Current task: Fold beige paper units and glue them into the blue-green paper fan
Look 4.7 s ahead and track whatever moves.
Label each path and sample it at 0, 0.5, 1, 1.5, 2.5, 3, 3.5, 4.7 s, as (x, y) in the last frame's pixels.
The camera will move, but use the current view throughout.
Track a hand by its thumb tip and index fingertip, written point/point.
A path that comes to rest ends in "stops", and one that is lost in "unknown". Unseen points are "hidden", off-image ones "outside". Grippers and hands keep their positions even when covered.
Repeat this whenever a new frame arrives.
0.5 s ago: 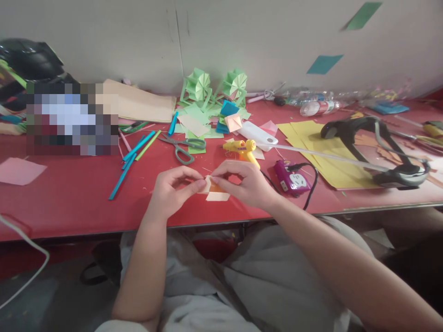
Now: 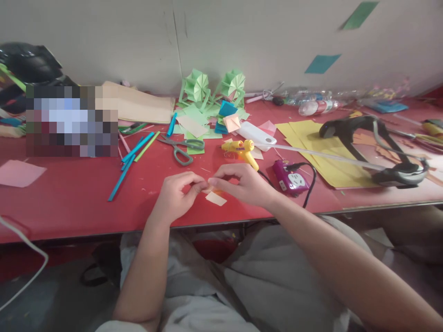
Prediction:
folded beige paper unit: (215, 196) (217, 200) (213, 188) (211, 187) (204, 183) (206, 178) (210, 176) (215, 181)
blue-green paper fan: (225, 116) (225, 116) (225, 116) (225, 116) (225, 116) (225, 116) (228, 107) (216, 108)
left hand: (207, 182)/(206, 189) (206, 187)/(204, 194) (204, 181)/(201, 177) (206, 181)/(206, 174) (201, 174)/(199, 179) (196, 173)/(197, 173) (232, 121)/(230, 116) (212, 104)/(209, 103)
right hand: (210, 180)/(213, 188) (214, 183)/(217, 191) (215, 173)/(213, 182) (210, 175)/(208, 180) (210, 177)/(212, 187) (215, 173)/(216, 184) (219, 175)/(226, 183) (224, 181)/(232, 189)

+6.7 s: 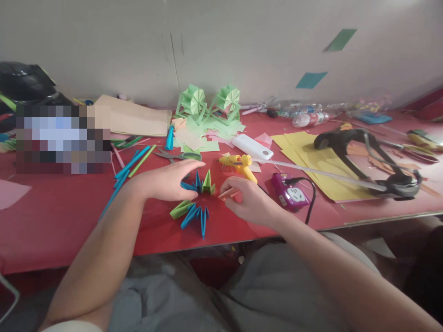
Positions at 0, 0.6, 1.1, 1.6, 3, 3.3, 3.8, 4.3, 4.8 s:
folded beige paper unit: (227, 194) (217, 191) (214, 193) (215, 193) (213, 187) stops
blue-green paper fan: (195, 198) (196, 184) (202, 184) (203, 184) (169, 187) (174, 183) (172, 190) (172, 183) (173, 183)
left hand: (198, 194)/(206, 165) (194, 176)/(196, 153) (201, 177)/(201, 155) (206, 180)/(207, 159) (180, 173)/(186, 164) (184, 173)/(188, 164) (185, 176)/(199, 168) (183, 169)/(193, 161) (187, 172)/(195, 159)
right hand: (228, 201)/(224, 198) (221, 186)/(217, 184) (210, 181)/(206, 189) (208, 174)/(207, 183) (232, 195)/(243, 203) (242, 180)/(259, 187) (238, 171)/(241, 170) (230, 170)/(237, 179) (230, 169)/(242, 179)

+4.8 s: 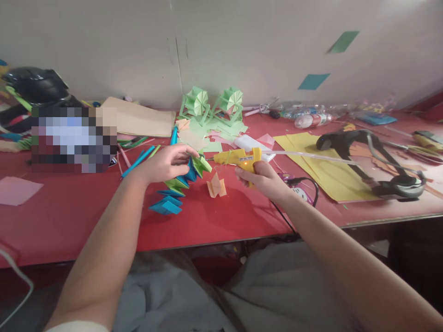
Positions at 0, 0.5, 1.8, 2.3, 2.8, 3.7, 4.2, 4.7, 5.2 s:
folded beige paper unit: (216, 186) (216, 186) (216, 186) (231, 178) (233, 171) (220, 173) (220, 172) (221, 169) (220, 167)
blue-green paper fan: (179, 182) (179, 181) (179, 178) (179, 180) (182, 187) (189, 191) (195, 189) stops
left hand: (192, 171)/(199, 159) (191, 169)/(198, 156) (190, 168)/(198, 157) (189, 169)/(198, 159) (189, 176)/(203, 166) (199, 175)/(213, 170) (205, 170)/(216, 161) (214, 175)/(218, 159) (214, 172)/(218, 159)
right hand: (233, 169)/(245, 179) (233, 169)/(246, 178) (224, 178)/(237, 187) (231, 180)/(231, 168) (234, 173)/(227, 171) (232, 184)/(216, 169) (216, 190)/(217, 170) (224, 178)/(221, 168) (225, 177)/(219, 171)

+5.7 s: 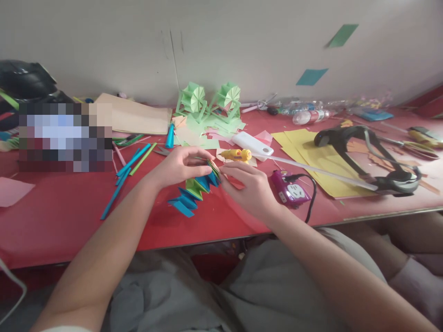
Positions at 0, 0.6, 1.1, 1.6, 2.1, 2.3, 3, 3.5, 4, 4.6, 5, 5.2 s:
blue-green paper fan: (195, 188) (203, 196) (203, 204) (198, 205) (199, 206) (201, 208) (201, 209) (199, 210) (194, 208) (190, 209) (201, 184) (208, 173)
left hand: (213, 171)/(214, 160) (219, 169)/(217, 168) (217, 174)/(213, 176) (215, 181)/(211, 180) (215, 182)/(211, 178) (214, 175)/(215, 176) (214, 177)/(215, 179) (218, 182)/(215, 177) (213, 177)/(209, 176) (216, 182)/(212, 182) (194, 146)/(202, 152) (184, 182)/(195, 151)
right hand: (224, 175)/(218, 174) (229, 170)/(229, 178) (226, 174)/(229, 186) (220, 179)/(223, 188) (223, 178)/(225, 187) (226, 177)/(224, 183) (225, 178)/(221, 178) (223, 178)/(219, 185) (219, 179)/(219, 186) (217, 186)/(219, 192) (228, 165)/(229, 176) (237, 156)/(236, 163)

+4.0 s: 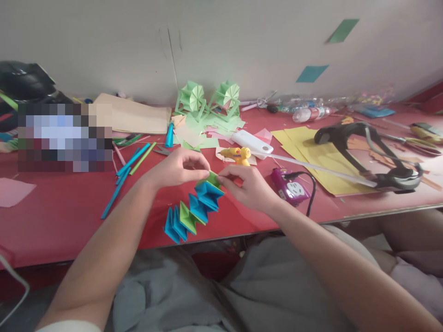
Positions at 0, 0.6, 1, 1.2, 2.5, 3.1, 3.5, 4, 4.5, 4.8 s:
folded beige paper unit: hidden hidden hidden hidden (231, 162) (220, 180) (220, 174) (220, 172) (219, 177) (220, 185)
blue-green paper fan: (194, 207) (189, 207) (200, 183) (207, 171) (203, 162) (203, 179) (204, 171) (207, 173) (206, 178) (206, 182)
left hand: (212, 175)/(209, 175) (215, 180)/(211, 181) (193, 145)/(201, 150) (183, 181)/(194, 150) (191, 167)/(193, 144) (190, 171)/(200, 164) (198, 170)/(201, 152) (207, 178)/(208, 160) (218, 186)/(216, 166) (219, 186)/(221, 167)
right hand: (218, 177)/(218, 185) (216, 185)/(219, 191) (227, 163)/(228, 174) (236, 154)/(235, 161) (229, 174)/(230, 163) (224, 195)/(217, 181) (221, 186)/(220, 162) (217, 184)/(221, 161) (216, 186)/(219, 175) (218, 187)/(220, 178)

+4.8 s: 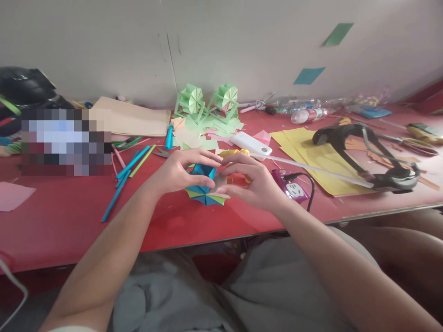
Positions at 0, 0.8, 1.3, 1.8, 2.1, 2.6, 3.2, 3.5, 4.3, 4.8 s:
folded beige paper unit: (219, 187) (214, 199) (213, 204) (222, 180) (219, 175) (218, 178) (194, 181) (190, 176) (169, 179) (169, 179)
blue-green paper fan: (206, 184) (198, 202) (199, 207) (208, 172) (205, 166) (212, 162) (197, 171) (200, 164) (185, 169) (191, 163)
left hand: (219, 188)/(221, 169) (214, 182)/(218, 173) (215, 188)/(220, 165) (206, 161)/(213, 164) (208, 159)/(210, 155) (211, 177)/(204, 188) (206, 192)/(206, 196) (199, 193)/(200, 200) (164, 188)/(160, 185) (163, 188)/(159, 191)
right hand: (218, 189)/(220, 181) (222, 186)/(218, 187) (219, 192)/(217, 194) (235, 169)/(228, 167) (234, 168)/(230, 165) (225, 171)/(228, 174) (212, 193)/(206, 191) (212, 194)/(201, 193) (202, 191)/(211, 193) (186, 130)/(180, 132)

